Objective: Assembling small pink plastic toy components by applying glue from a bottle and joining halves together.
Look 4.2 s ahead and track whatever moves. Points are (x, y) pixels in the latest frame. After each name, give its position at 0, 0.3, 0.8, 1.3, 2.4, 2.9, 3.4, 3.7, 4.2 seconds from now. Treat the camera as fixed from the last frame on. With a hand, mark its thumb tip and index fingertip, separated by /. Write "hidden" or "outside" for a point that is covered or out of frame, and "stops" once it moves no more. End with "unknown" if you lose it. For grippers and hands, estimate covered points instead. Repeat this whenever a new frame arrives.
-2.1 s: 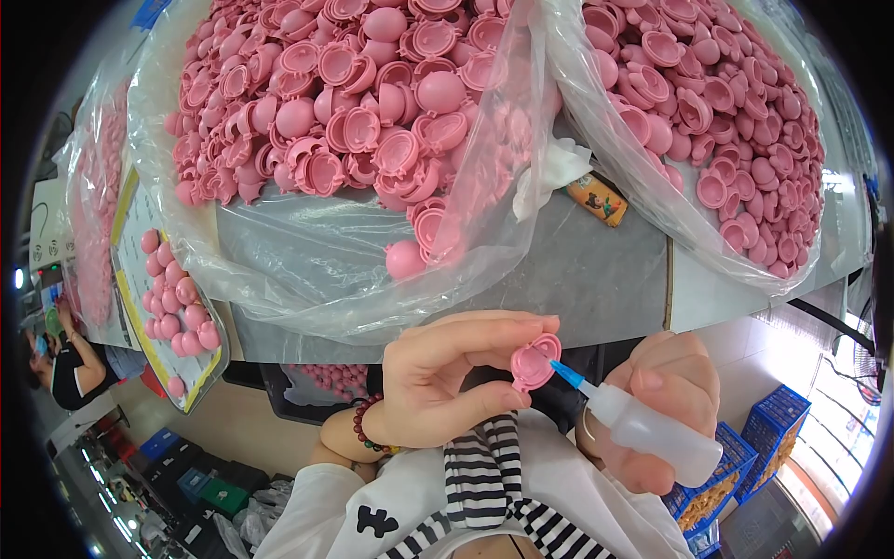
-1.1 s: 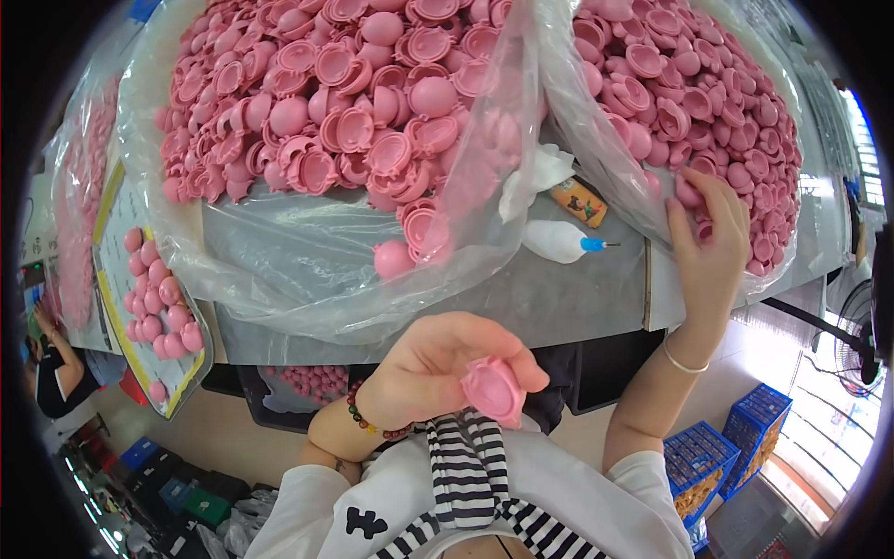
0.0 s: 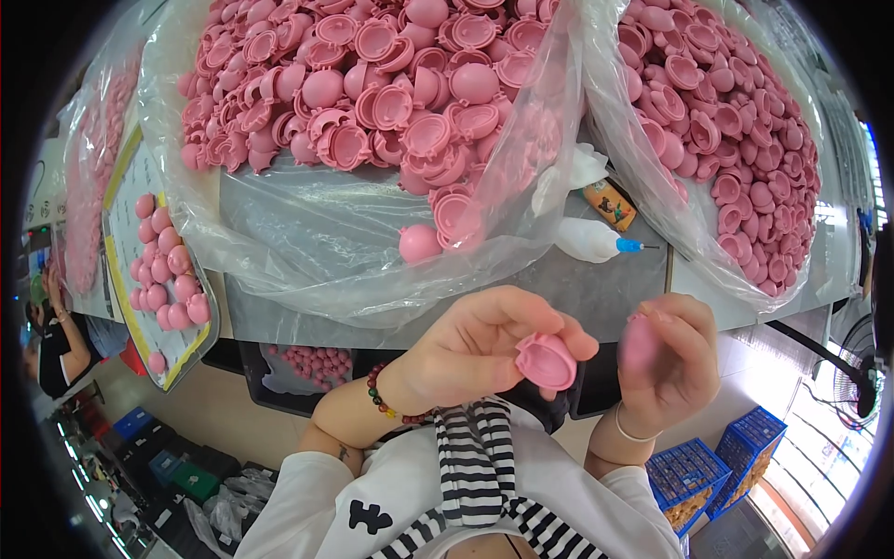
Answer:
pink toy half shell: (546, 362) (539, 373) (545, 385) (553, 379) (558, 344) (571, 372) (559, 344) (545, 349) (507, 373)
pink toy half shell: (638, 345) (646, 345) (652, 341) (654, 340) (658, 357) (598, 375) (565, 353) (548, 357) (507, 373)
left hand: (522, 377)/(540, 324) (517, 386)/(541, 333) (518, 394)/(559, 344) (521, 383)/(567, 331) (528, 382)/(576, 280) (559, 409)/(575, 338) (567, 399)/(580, 309) (553, 399)/(557, 326) (452, 453)/(527, 354)
right hand: (618, 346)/(650, 318) (622, 353)/(658, 321) (630, 354)/(665, 313) (634, 355)/(667, 313) (631, 368)/(669, 336) (585, 377)/(613, 358) (555, 369)/(575, 357) (549, 364)/(564, 358) (597, 292)/(663, 237)

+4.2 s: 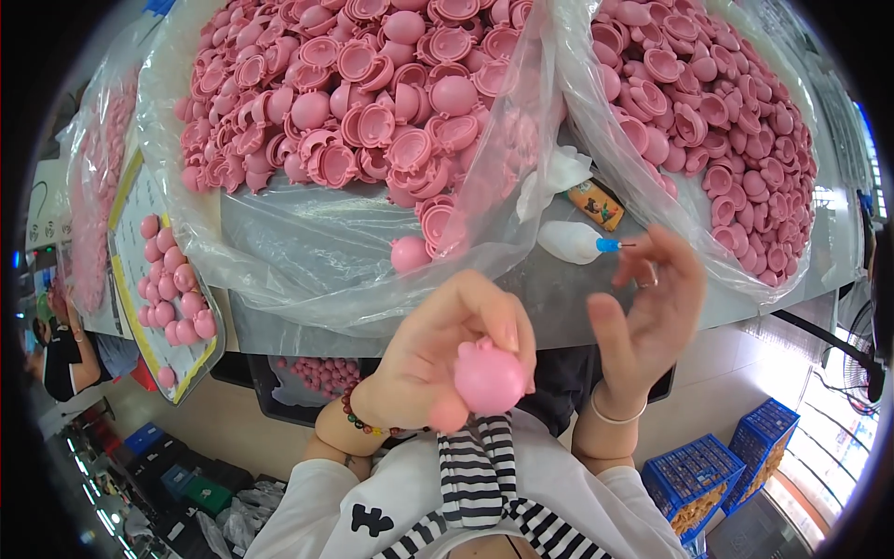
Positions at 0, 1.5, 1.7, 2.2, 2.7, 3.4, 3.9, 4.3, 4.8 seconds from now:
glue bottle with blue nozzle: (573, 242) (648, 332) (602, 363) (657, 367) (659, 436) (641, 428) (646, 424) (601, 244) (565, 242)
pink toy half shell: (409, 254) (368, 278) (490, 325) (528, 367) (542, 354) (543, 356) (534, 353) (519, 385) (519, 390)
left hand: (435, 456)/(510, 358) (395, 287)/(384, 256) (494, 368)/(503, 340) (532, 399)/(550, 334) (512, 393)/(533, 310) (513, 392)/(533, 319) (522, 383)/(531, 329) (481, 421)/(510, 350) (491, 390)/(532, 346)
right hand: (585, 293)/(649, 233) (640, 366)/(640, 306) (599, 406)/(571, 336) (676, 414)/(625, 334) (641, 515)/(648, 400) (618, 512)/(625, 375) (632, 513)/(633, 367) (585, 268)/(622, 217) (718, 230)/(731, 207)

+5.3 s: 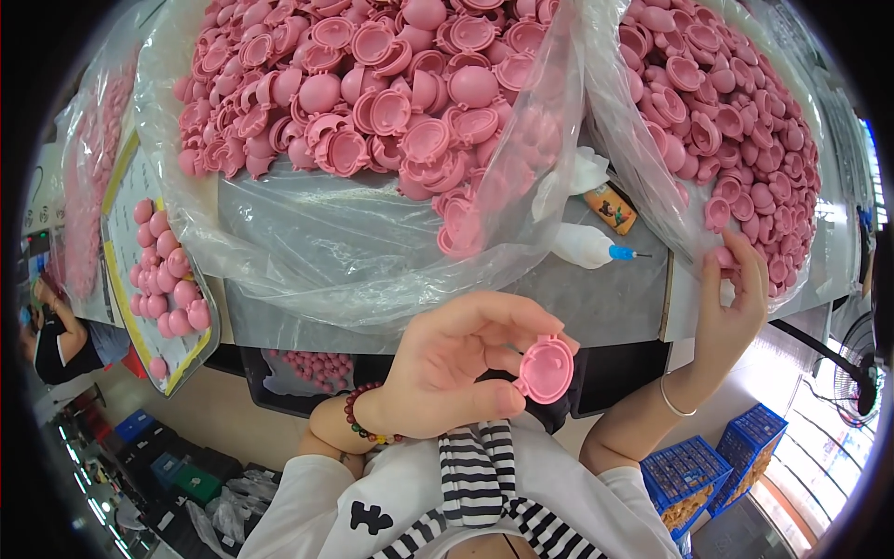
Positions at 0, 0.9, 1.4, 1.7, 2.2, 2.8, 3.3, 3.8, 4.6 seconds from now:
glue bottle with blue nozzle: (585, 247) (585, 247) (585, 247) (585, 247) (585, 247) (640, 293) (632, 327) (639, 346) (613, 361)
pink toy half shell: (545, 369) (559, 350) (558, 356) (549, 362) (501, 382) (189, 277) hidden hidden hidden
pink toy half shell: (724, 259) (592, 364) (563, 366) (551, 370) (501, 382) (189, 277) hidden hidden hidden
left hand: (531, 408)/(540, 310) (543, 385)/(551, 314) (552, 400)/(570, 327) (549, 407)/(562, 336) (454, 462)/(521, 340) (202, 282)/(182, 255) (345, 201)/(370, 138) (336, 218)/(314, 197) (306, 247)/(293, 238)
right hand: (715, 257)/(731, 233) (577, 365)/(604, 341) (552, 376)/(575, 359) (544, 381)/(571, 377) (604, 348)/(640, 326) (615, 308)/(633, 273) (605, 346)/(636, 304) (606, 367)/(626, 315) (585, 382)/(595, 331)

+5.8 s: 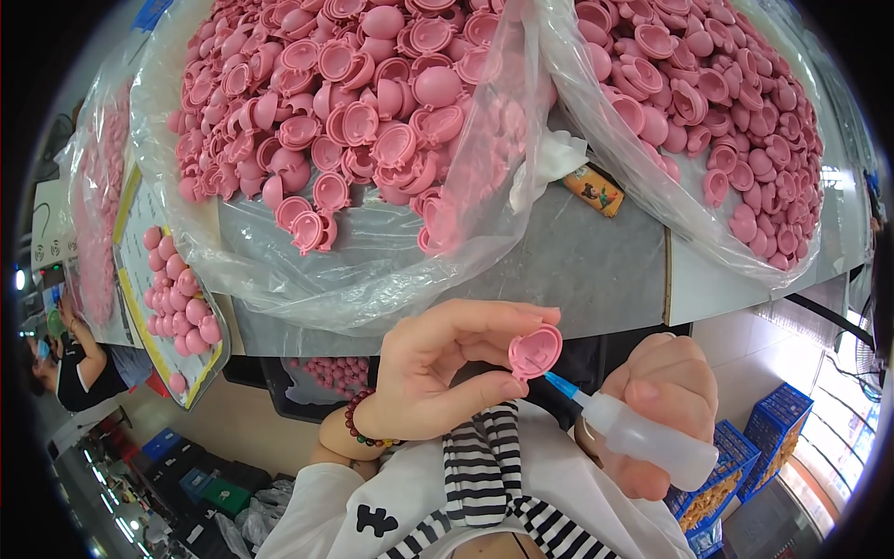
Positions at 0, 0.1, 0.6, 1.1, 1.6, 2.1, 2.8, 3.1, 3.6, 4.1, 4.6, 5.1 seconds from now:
glue bottle with blue nozzle: (647, 439) (640, 434) (636, 423) (633, 243) (568, 215) (568, 215) (568, 215) (568, 215) (568, 215) (568, 215) (606, 241) (631, 298)
pink toy half shell: (535, 351) (532, 352) (526, 348) (524, 341) (531, 376) (523, 373) (546, 340) (553, 336) (535, 343) (462, 378) (413, 422) hidden
pink toy half shell: (715, 187) (715, 187) (715, 187) (715, 187) (716, 181) (591, 274) (564, 335) (559, 342) (535, 351) (457, 378) (407, 424) hidden
left hand: (522, 398)/(518, 320) (520, 400)/(515, 323) (517, 389)/(524, 323) (503, 356)/(509, 328) (494, 387)/(556, 321) (474, 387)/(555, 317) (535, 364)/(542, 306) (545, 378)/(554, 298) (541, 384)/(545, 311) (394, 418)/(502, 340) (375, 485)/(451, 404) (247, 268)/(226, 247)
right hand: (625, 524)/(627, 383) (624, 524)/(626, 376) (625, 515)/(629, 362) (617, 260)/(654, 220) (705, 185)/(719, 167) (609, 293)/(616, 256) (552, 352)/(571, 305) (550, 353)/(576, 321) (535, 370)/(550, 363) (607, 343)/(639, 320) (585, 253)/(608, 225) (626, 317)/(639, 260)

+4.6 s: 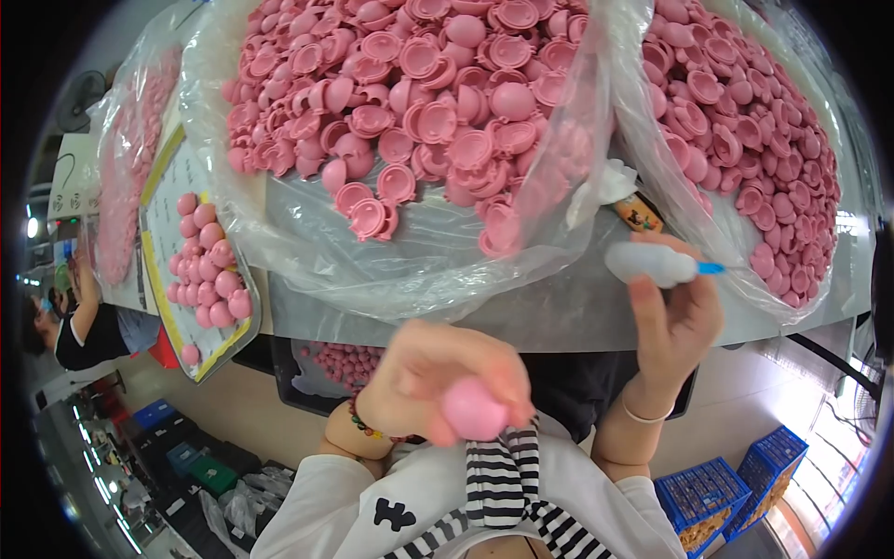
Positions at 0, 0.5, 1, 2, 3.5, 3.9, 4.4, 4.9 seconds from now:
glue bottle with blue nozzle: (654, 264) (672, 316) (663, 368) (720, 385) (683, 416) (609, 239) stops
pink toy half shell: (366, 218) (366, 218) (478, 312) (584, 343) (571, 340) (566, 368) (574, 356) (581, 337)
pink toy half shell: hidden hidden hidden hidden hidden hidden (731, 253) (625, 353)
left hand: (430, 469)/(511, 395) (303, 242)/(285, 216) (481, 334)/(466, 313) (543, 383)/(573, 305) (552, 364)/(574, 322) (519, 389)/(558, 320) (525, 371)/(574, 312) (562, 368)/(574, 303)
right hand: (632, 274)/(654, 251) (665, 333)/(677, 286) (664, 410)/(647, 338) (704, 459)/(733, 363) (656, 492)/(669, 357) (605, 269)/(638, 223) (723, 265)/(739, 232) (614, 357)/(637, 317)

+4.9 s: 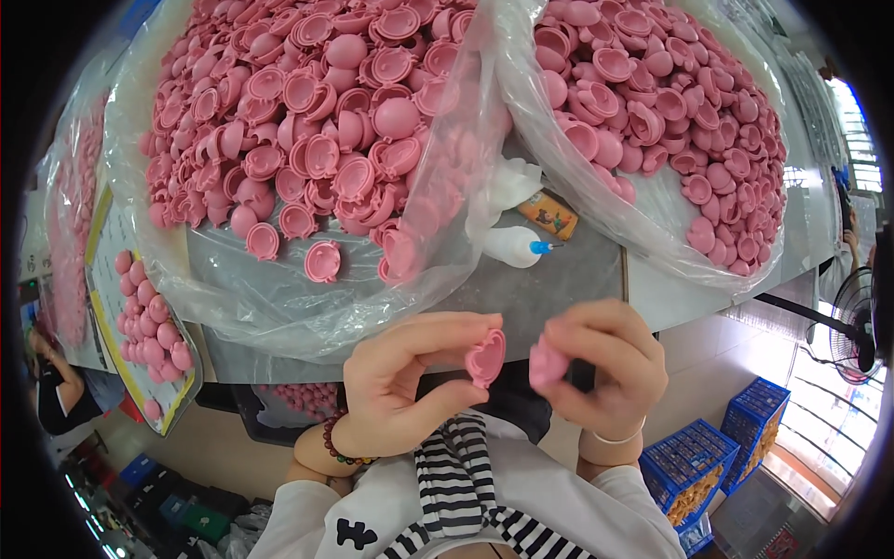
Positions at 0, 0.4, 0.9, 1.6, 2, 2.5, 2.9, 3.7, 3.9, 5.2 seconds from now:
glue bottle with blue nozzle: (514, 246) (514, 246) (514, 246) (578, 311) (628, 321) (613, 363) (560, 402) (592, 469) (606, 465) (502, 267)
pink toy half shell: (486, 358) (499, 365) (482, 368) (440, 399) hidden hidden hidden hidden hidden hidden
pink toy half shell: (546, 362) (509, 370) (485, 375) (440, 399) hidden hidden hidden hidden hidden hidden
pink toy half shell: (263, 240) (263, 240) (263, 240) (263, 240) (263, 240) (296, 299) (482, 357) (489, 376) (491, 377) (484, 386)
left hand: (478, 388)/(475, 322) (501, 398)/(500, 333) (487, 399)/(487, 342) (406, 439)/(472, 355) (140, 321)/(120, 302) (299, 311)/(287, 298) (466, 392)/(474, 360) (469, 411)/(473, 341) (473, 415)/(476, 345) (453, 414)/(480, 344)
right hand: (538, 365)/(550, 324) (505, 380)/(521, 346) (495, 384)/(499, 377) (547, 325)/(576, 290) (611, 339)/(625, 295) (581, 390)/(613, 319) (518, 441)/(522, 367) (570, 550)/(572, 423) (588, 547)/(589, 413) (702, 243)/(721, 221)

